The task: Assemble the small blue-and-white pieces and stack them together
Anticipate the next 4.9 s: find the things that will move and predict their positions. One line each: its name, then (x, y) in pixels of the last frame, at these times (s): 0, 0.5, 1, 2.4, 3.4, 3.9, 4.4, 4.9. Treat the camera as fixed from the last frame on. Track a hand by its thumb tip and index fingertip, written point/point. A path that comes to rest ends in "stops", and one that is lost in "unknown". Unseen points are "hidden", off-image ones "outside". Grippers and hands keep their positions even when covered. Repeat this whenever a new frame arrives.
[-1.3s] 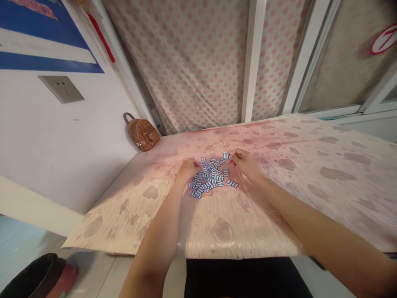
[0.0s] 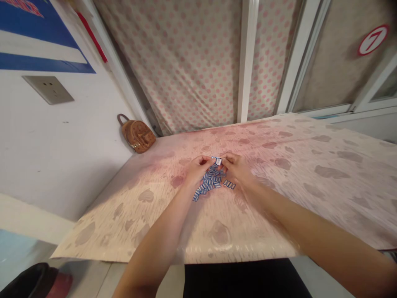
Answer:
blue-and-white striped piece: (219, 161) (219, 161) (218, 160) (217, 156) (218, 157) (219, 157) (217, 158) (223, 153)
left hand: (216, 159)/(211, 162) (217, 159)/(213, 163) (217, 159)/(213, 160) (215, 157)/(213, 158) (214, 156)/(215, 158) (215, 156)/(215, 159) (208, 156)/(208, 159) (204, 170)/(198, 170)
right hand: (220, 160)/(219, 163) (219, 159)/(219, 164) (219, 159)/(220, 163) (218, 160)/(217, 156) (218, 157)/(220, 163) (219, 161)/(213, 154) (220, 158)/(223, 161) (224, 153)/(227, 158)

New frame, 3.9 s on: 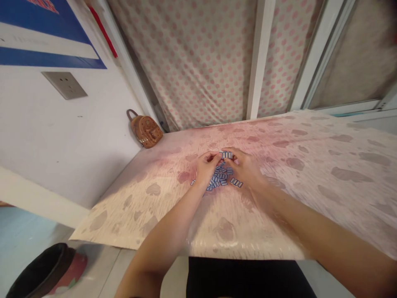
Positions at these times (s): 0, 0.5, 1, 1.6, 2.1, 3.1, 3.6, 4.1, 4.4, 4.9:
left hand: (223, 154)/(222, 156) (215, 153)/(215, 156) (210, 167)/(205, 167) (212, 161)/(210, 161) (219, 156)/(218, 157) (220, 159)/(220, 162) (221, 160)/(221, 163) (219, 159)/(218, 162) stops
right hand: (227, 159)/(221, 152) (227, 155)/(230, 159) (232, 150)/(235, 156) (230, 153)/(233, 157) (229, 157)/(229, 160) (227, 159)/(229, 159) (226, 160)/(228, 159) (225, 163)/(220, 150) (225, 162)/(219, 156) (227, 158)/(228, 161)

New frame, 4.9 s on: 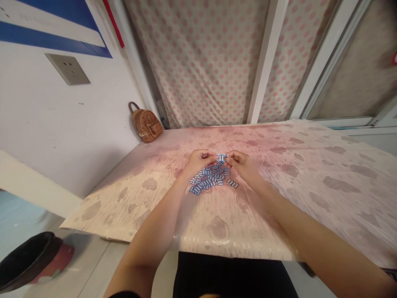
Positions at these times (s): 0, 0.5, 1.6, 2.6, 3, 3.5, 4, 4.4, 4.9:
blue-and-white striped piece: (221, 158) (221, 159) (200, 142) stops
blue-and-white striped piece: hidden hidden (224, 152) (226, 158) (224, 159) (220, 167) (235, 155) stops
left hand: (220, 158)/(218, 159) (222, 157)/(218, 160) (200, 142)/(197, 142) (222, 161)/(221, 161) (222, 159)/(219, 160) (220, 158)/(216, 159) (216, 180)/(221, 172) (215, 176)/(217, 168) (217, 174)/(212, 171)
right hand: (226, 158)/(226, 161) (223, 159)/(225, 165) (254, 159)/(249, 168) (246, 159)/(244, 162) (223, 158)/(223, 159) (220, 161)/(225, 165) (232, 153)/(235, 157) stops

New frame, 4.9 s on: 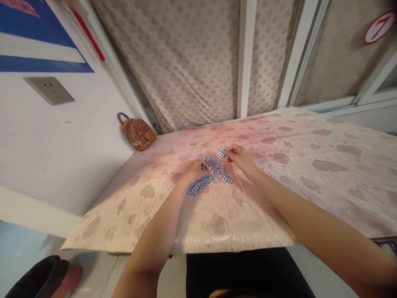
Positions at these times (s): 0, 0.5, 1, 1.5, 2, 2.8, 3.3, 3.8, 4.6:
blue-and-white striped piece: hidden hidden hidden hidden (202, 163) (196, 163) (192, 164) stops
left hand: (212, 173)/(208, 170) (212, 173)/(207, 169) (210, 172)/(211, 170) (208, 165)/(211, 160) (206, 168)/(200, 164) (211, 162)/(206, 161) (223, 169)/(220, 164) (219, 164)/(220, 164) (191, 162)/(188, 162)

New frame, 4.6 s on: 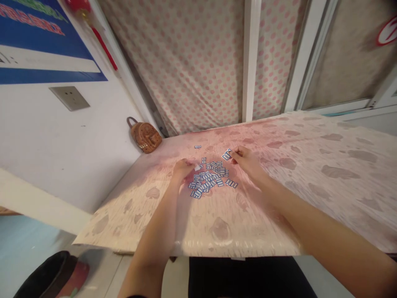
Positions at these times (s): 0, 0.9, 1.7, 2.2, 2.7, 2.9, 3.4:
blue-and-white striped piece: (227, 155) (227, 156) (225, 157) (222, 156) (221, 158) stops
blue-and-white striped piece: (197, 167) (202, 166) (201, 165) (215, 160) stops
left hand: (195, 165)/(192, 165) (207, 169)/(213, 165) (198, 166)/(199, 164) (213, 159)/(213, 161) (214, 158)/(215, 159) stops
right hand: (230, 152)/(231, 156) (229, 153)/(231, 157) (229, 155)/(227, 158) (227, 157)/(229, 159) stops

